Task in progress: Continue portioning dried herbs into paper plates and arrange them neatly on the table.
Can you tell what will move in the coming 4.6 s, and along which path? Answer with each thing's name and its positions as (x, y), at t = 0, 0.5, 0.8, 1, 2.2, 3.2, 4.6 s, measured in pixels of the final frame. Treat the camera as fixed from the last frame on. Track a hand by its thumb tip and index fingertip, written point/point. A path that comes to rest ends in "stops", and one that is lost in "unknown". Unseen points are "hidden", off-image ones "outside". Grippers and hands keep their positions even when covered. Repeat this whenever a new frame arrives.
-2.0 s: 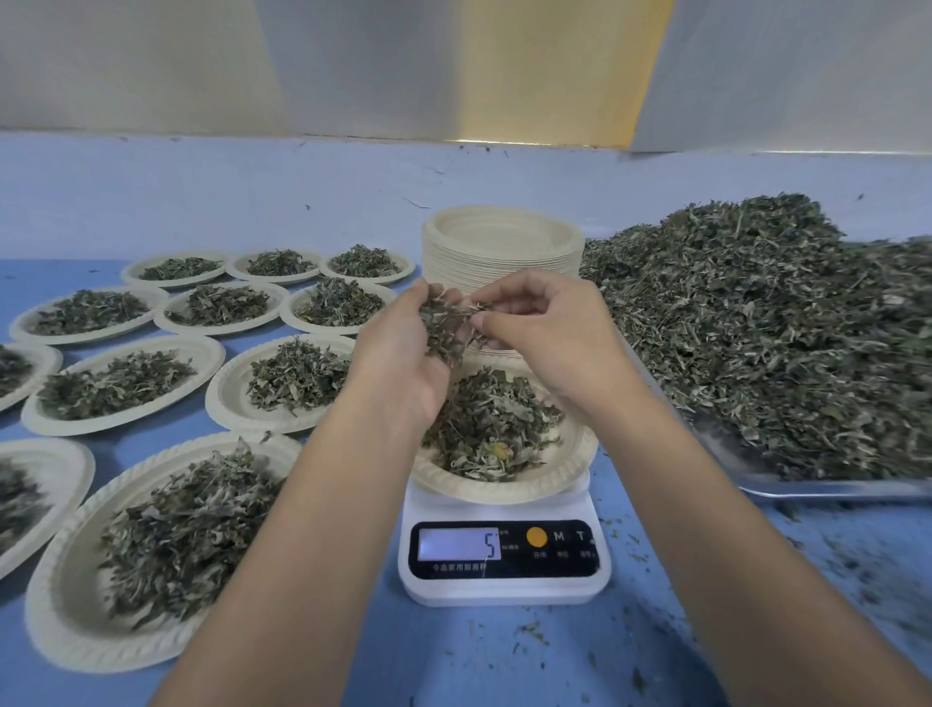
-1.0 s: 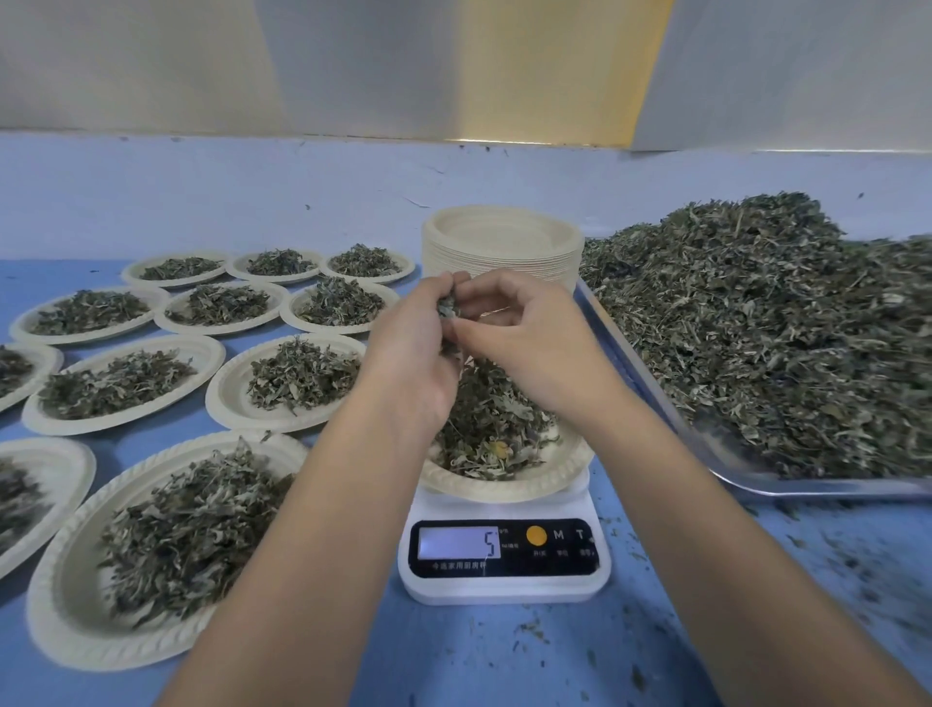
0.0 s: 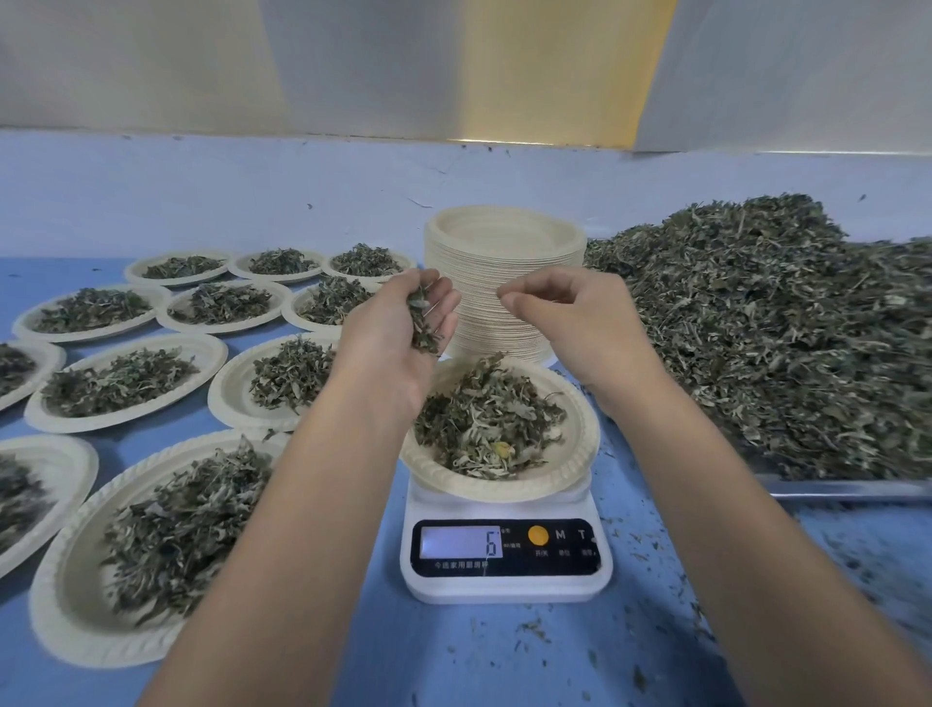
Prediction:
small handful of dried herbs: (422, 318) (471, 311) (471, 311) (478, 323) (422, 322) (459, 322) (728, 347)
left hand: (417, 271)/(442, 274) (473, 276)/(494, 286) (467, 271)/(492, 282) (489, 290)/(497, 279) (419, 303)/(430, 276) (460, 299)/(481, 266) (754, 275)/(767, 334)
right hand: (499, 292)/(496, 289) (453, 313)/(464, 294) (463, 311)/(472, 300) (474, 313)/(478, 299) (482, 343)/(474, 358) (464, 309)/(463, 290) (751, 317)/(722, 307)

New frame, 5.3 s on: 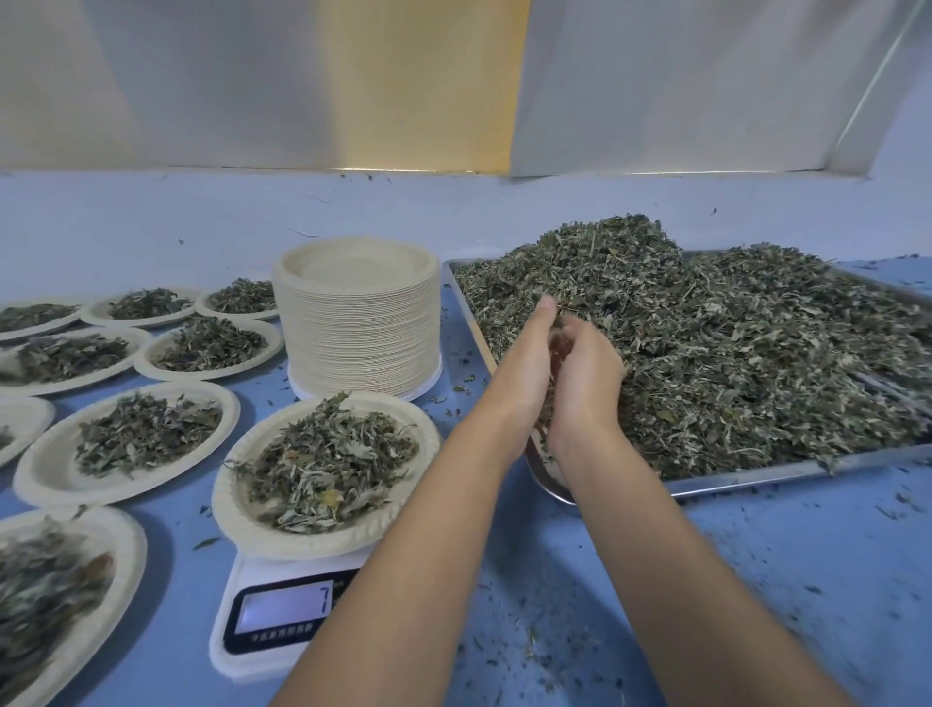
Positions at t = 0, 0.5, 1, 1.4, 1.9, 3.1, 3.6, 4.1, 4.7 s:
paper plate of dried herbs with a yellow leaf: (328, 472) (328, 472) (336, 471) (339, 467) (247, 442) outside outside outside outside
left hand: (560, 304)/(600, 349) (350, 299)/(353, 271) (237, 395)/(259, 371) (247, 398)/(262, 375) (154, 407)/(170, 372) outside unknown
right hand: (565, 327)/(548, 317) (432, 335)/(410, 316) (423, 384)/(395, 366) (420, 384)/(393, 367) (331, 358)/(297, 341) outside outside outside outside

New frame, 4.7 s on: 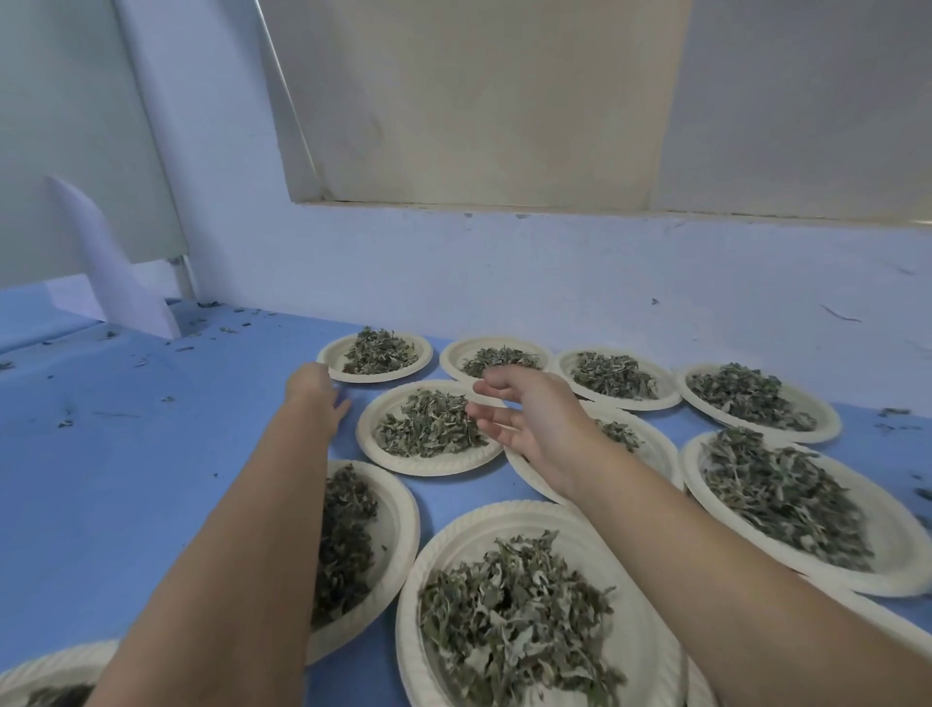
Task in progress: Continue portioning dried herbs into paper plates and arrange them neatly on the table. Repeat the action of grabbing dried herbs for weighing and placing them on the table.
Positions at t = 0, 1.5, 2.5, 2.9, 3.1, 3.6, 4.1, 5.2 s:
left hand: (326, 376)/(335, 374) outside unknown

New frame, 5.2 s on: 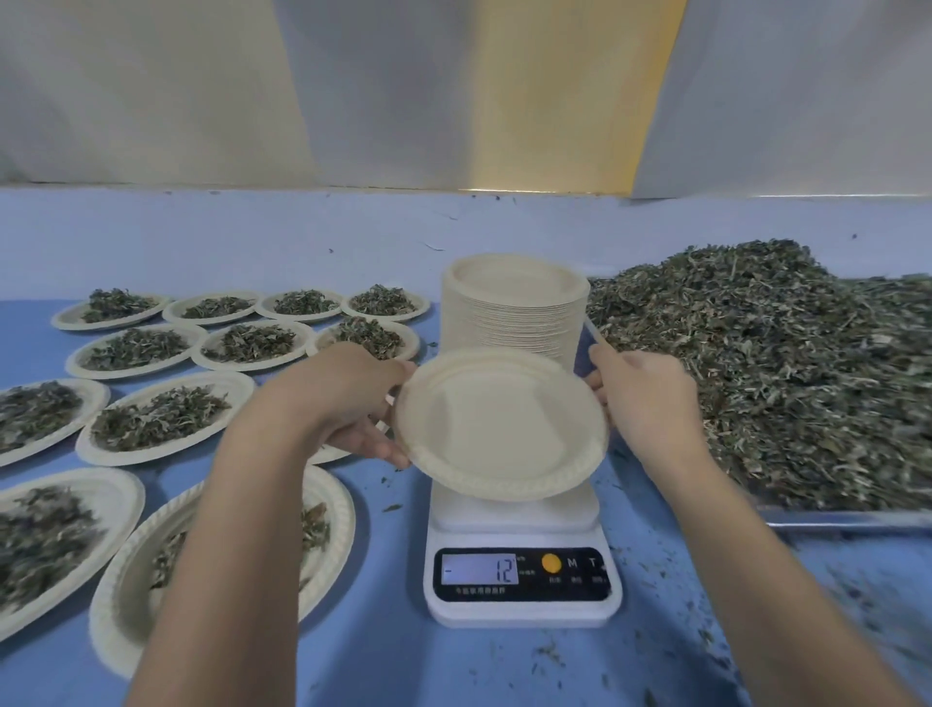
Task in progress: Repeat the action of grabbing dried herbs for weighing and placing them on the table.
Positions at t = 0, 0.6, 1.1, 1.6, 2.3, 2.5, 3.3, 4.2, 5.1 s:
beige paper plate: (499, 423) (499, 456) stops
large handful of dried herbs: hidden hidden hidden hidden hidden hidden hidden (712, 395) (664, 330)
left hand: (416, 365)/(411, 399) (421, 434)/(414, 438) (403, 390)/(399, 404) (641, 352)/(676, 372) (668, 331)/(708, 350) (649, 329)/(685, 344) (659, 341)/(696, 355) (669, 362)/(667, 365) (584, 317)/(630, 335)
right hand: (597, 348)/(596, 390) (588, 384)/(597, 432) (598, 384)/(613, 420) (698, 397)/(718, 372) (688, 383)/(685, 337) (684, 366)/(697, 349) (649, 389)/(654, 391) (771, 375)/(739, 360) (692, 313)/(668, 286)

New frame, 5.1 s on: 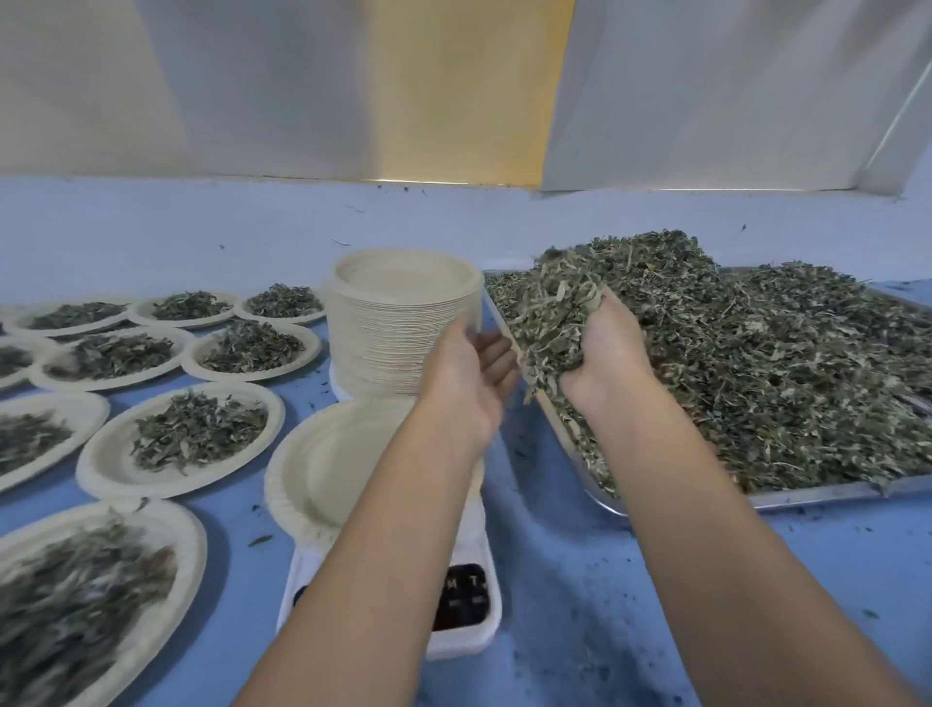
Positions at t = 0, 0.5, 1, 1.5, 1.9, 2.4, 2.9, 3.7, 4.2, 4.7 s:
large handful of dried herbs: (555, 324) (373, 372) (354, 410) (350, 414) (347, 421) (353, 416) (329, 401) (318, 386) (320, 367) (324, 382)
left hand: (470, 313)/(517, 331) (315, 314)/(384, 339) (327, 333)/(367, 347) (348, 364)/(349, 365) (337, 347)/(349, 357) (337, 343)/(350, 355) (305, 331)/(316, 350) (294, 319)/(312, 343) (280, 315)/(318, 326) (290, 344)/(308, 354)
right hand: (580, 306)/(557, 278) (381, 321)/(364, 338) (341, 366)/(340, 372) (334, 368)/(337, 377) (332, 376)/(326, 379) (329, 369)/(325, 369) (352, 360)/(360, 376) (362, 407)/(354, 388) (306, 400)/(326, 357) (325, 411)/(329, 370)

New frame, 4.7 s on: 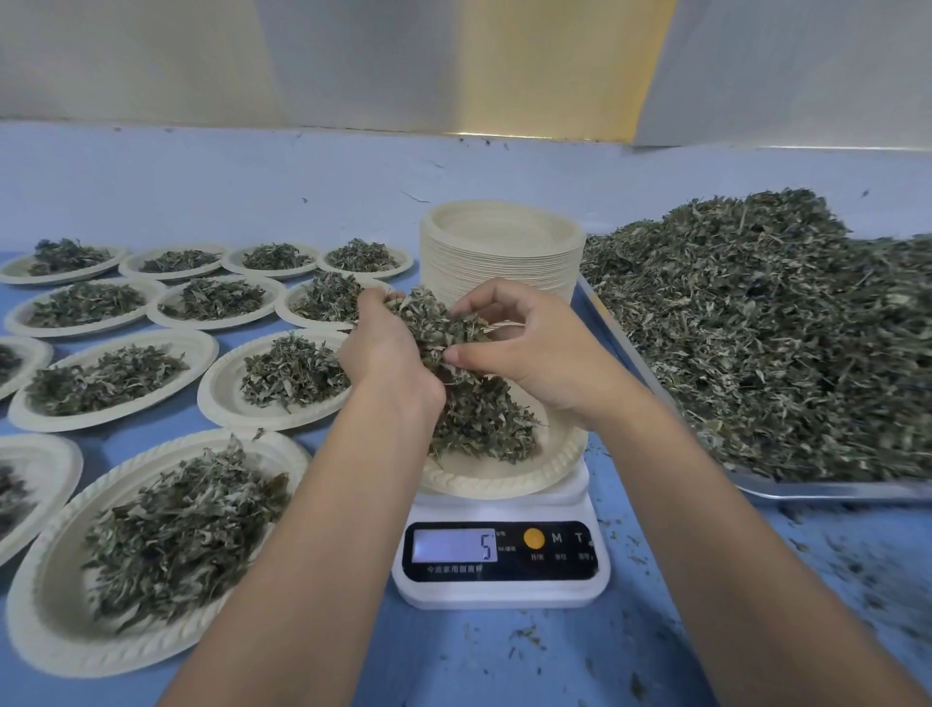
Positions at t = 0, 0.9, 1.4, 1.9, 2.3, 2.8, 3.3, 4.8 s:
large handful of dried herbs: (433, 329) (389, 319) (413, 319) (429, 317) (427, 315) (422, 314) (447, 314) (385, 313)
left hand: (396, 291)/(414, 302) (369, 286)/(386, 294) (397, 280)/(412, 290) (409, 265)/(426, 281) (403, 266)/(419, 282) (412, 270)/(430, 279) (418, 270)/(453, 265) (343, 287)/(382, 282)
right hand: (437, 357)/(446, 315) (464, 347)/(466, 345) (450, 308)/(456, 284) (447, 312)/(448, 302) (465, 298)/(470, 292) (488, 279)/(466, 264) (490, 277)/(455, 276) (469, 339)/(477, 337)

